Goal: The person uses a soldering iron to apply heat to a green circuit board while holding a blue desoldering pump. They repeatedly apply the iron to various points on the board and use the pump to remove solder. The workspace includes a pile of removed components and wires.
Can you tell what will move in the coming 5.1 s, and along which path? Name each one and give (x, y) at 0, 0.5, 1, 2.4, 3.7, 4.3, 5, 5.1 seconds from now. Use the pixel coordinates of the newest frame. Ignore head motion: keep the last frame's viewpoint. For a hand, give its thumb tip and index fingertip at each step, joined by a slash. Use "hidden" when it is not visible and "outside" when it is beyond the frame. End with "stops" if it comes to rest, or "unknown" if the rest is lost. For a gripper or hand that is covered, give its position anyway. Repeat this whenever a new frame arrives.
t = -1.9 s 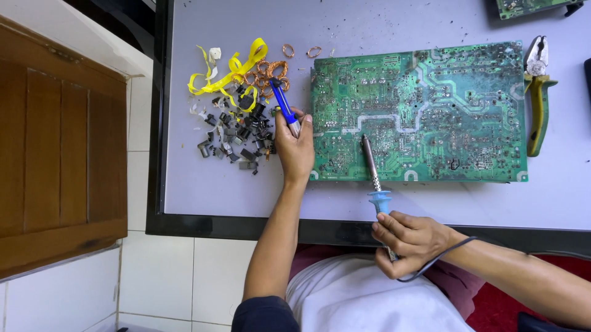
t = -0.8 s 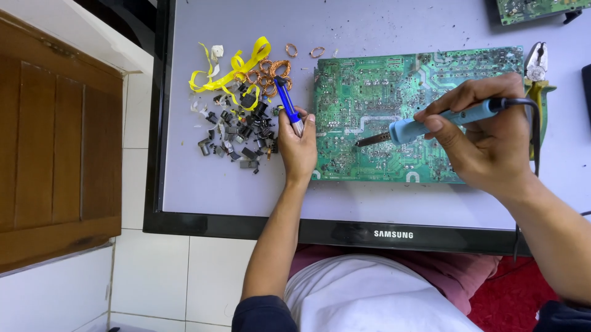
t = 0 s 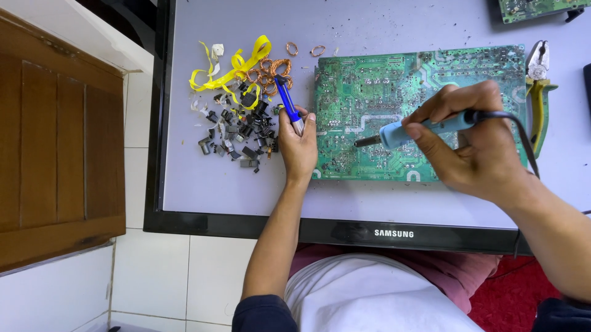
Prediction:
light blue soldering iron: (406, 132) (425, 118) (422, 120) (434, 115) (425, 120) (428, 117) (426, 124) (427, 127)
blue and silver desoldering pump: (291, 111) (290, 111) (291, 111) (269, 120) (284, 124) (283, 123) (295, 133) (303, 134)
left hand: (311, 115)/(304, 114) (311, 116)/(304, 114) (311, 116)/(305, 116) (275, 112)/(276, 108) (278, 119)/(297, 132) (278, 120)/(291, 121) (285, 129)/(296, 125) (292, 130)/(305, 126)
right hand: (411, 130)/(446, 112) (440, 103)/(481, 83) (428, 111)/(469, 91) (443, 95)/(476, 82) (436, 101)/(468, 88) (440, 100)/(471, 87) (437, 106)/(468, 92) (435, 117)/(467, 98)

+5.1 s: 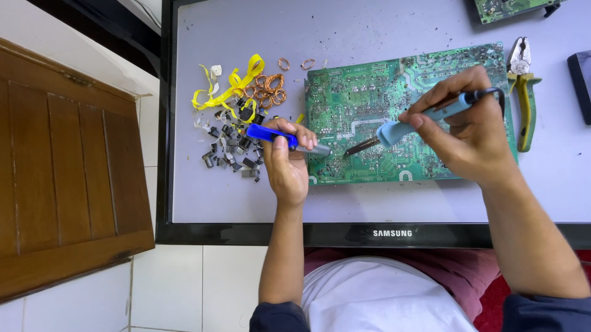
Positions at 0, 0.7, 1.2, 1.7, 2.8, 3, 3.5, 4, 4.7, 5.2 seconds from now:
light blue soldering iron: (404, 127) (437, 122) (430, 124) (428, 117) (431, 127) (425, 136) (427, 134) (424, 137) (425, 139) (433, 159)
blue and silver desoldering pump: (291, 142) (314, 140) (331, 140) (275, 136) (274, 144) (274, 149) (277, 139) (273, 130) (287, 129) (273, 134)
left hand: (281, 139)/(292, 135) (310, 137)/(320, 133) (349, 142)/(343, 136) (286, 127)/(278, 124) (245, 154)/(281, 147) (248, 155)/(284, 155) (268, 135)/(286, 144) (259, 124)/(278, 126) (289, 127)/(301, 118) (262, 122)/(275, 118)
right hand: (411, 118)/(438, 98) (456, 105)/(488, 89) (454, 105)/(482, 94) (455, 99)/(483, 92) (462, 108)/(486, 102) (453, 117)/(478, 109) (454, 117)/(479, 108) (445, 130)/(461, 108) (446, 130)/(445, 132) (455, 162)/(471, 157)

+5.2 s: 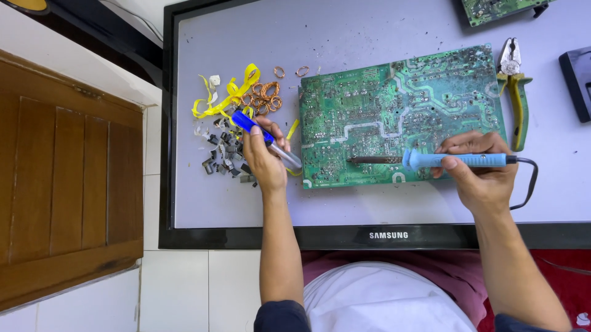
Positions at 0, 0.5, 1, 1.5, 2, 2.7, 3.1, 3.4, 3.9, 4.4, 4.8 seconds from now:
light blue soldering iron: (425, 160) (418, 171) (410, 188) (415, 188) (410, 186) (396, 206) (406, 201) (403, 189) (388, 211) (392, 210) (382, 214)
blue and silver desoldering pump: (268, 140) (289, 148) (291, 152) stops
left hand: (257, 129)/(269, 125) (281, 125)/(297, 131) (288, 126)/(306, 129) stops
right hand: (445, 162)/(461, 157) (438, 175)/(451, 169) (421, 199)/(440, 190) (431, 196)/(443, 193) (424, 192)/(429, 189) (409, 222)/(416, 220) (421, 212)/(428, 211) (417, 190)/(427, 197) (398, 222)/(407, 226) (405, 222)/(415, 228) (388, 229)/(397, 232)

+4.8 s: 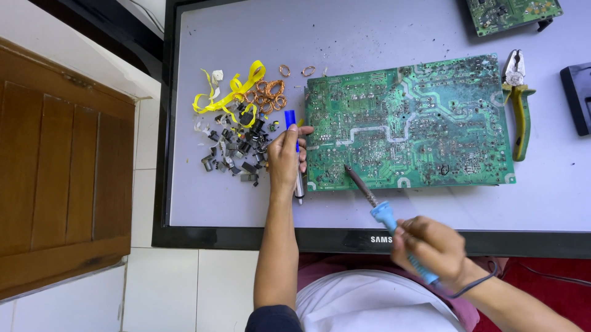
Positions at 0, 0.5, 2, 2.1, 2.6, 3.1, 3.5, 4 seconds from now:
light blue soldering iron: (388, 219) (415, 189) (374, 145) (378, 163) (397, 163) (409, 172) (421, 160) (447, 167)
blue and silver desoldering pump: (295, 155) (296, 155) (295, 155) (296, 154) (263, 146) (274, 142) (253, 151) (311, 152)
left hand: (293, 127)/(312, 131) (295, 127)/(312, 132) (293, 125)/(309, 129) (293, 126)/(312, 129) (244, 138)/(264, 135) (281, 142)/(286, 134) (265, 143)/(256, 135) (328, 150)/(320, 136)
right hand: (393, 235)/(402, 238) (435, 189)/(444, 202) (360, 150)/(367, 157) (359, 166)/(385, 168) (393, 164)/(410, 169) (408, 183)/(411, 187) (420, 158)/(434, 165) (457, 168)/(462, 170)

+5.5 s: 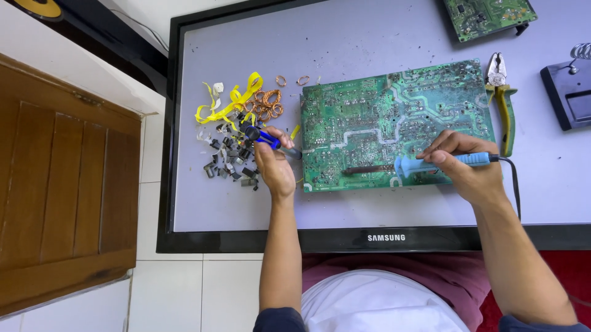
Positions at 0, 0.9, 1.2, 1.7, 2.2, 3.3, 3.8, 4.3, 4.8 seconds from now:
light blue soldering iron: (416, 165) (414, 159) (405, 157) (403, 156) (406, 154) (405, 149) (403, 149) (404, 148) (390, 144)
left hand: (263, 146)/(281, 136) (278, 138)/(293, 139) (284, 136)/(292, 134) (280, 141)/(293, 140) stops
right hand: (431, 153)/(431, 161) (426, 149)/(429, 156) (417, 147)/(422, 157) (413, 154)/(412, 146) (415, 150)/(414, 148) (414, 142)/(418, 146) (413, 142)/(419, 146) (414, 142)/(418, 146) (393, 142)/(400, 149)

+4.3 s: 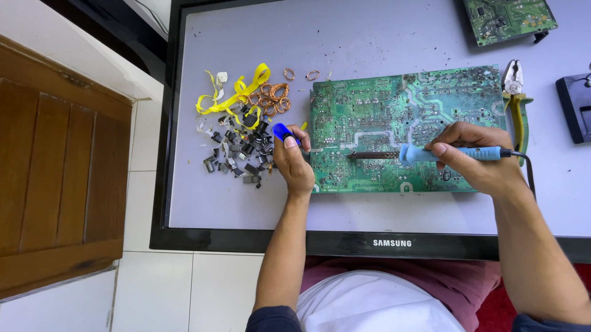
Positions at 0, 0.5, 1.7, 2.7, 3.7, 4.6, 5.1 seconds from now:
light blue soldering iron: (421, 154) (411, 150) (418, 126) (421, 147) (418, 149) (413, 157) (410, 159)
right hand: (433, 148)/(436, 153) (415, 148)/(421, 156) (422, 115)/(438, 129) (426, 137)/(437, 150) (424, 140)/(437, 154) (418, 147)/(436, 163) (413, 155)/(431, 167)

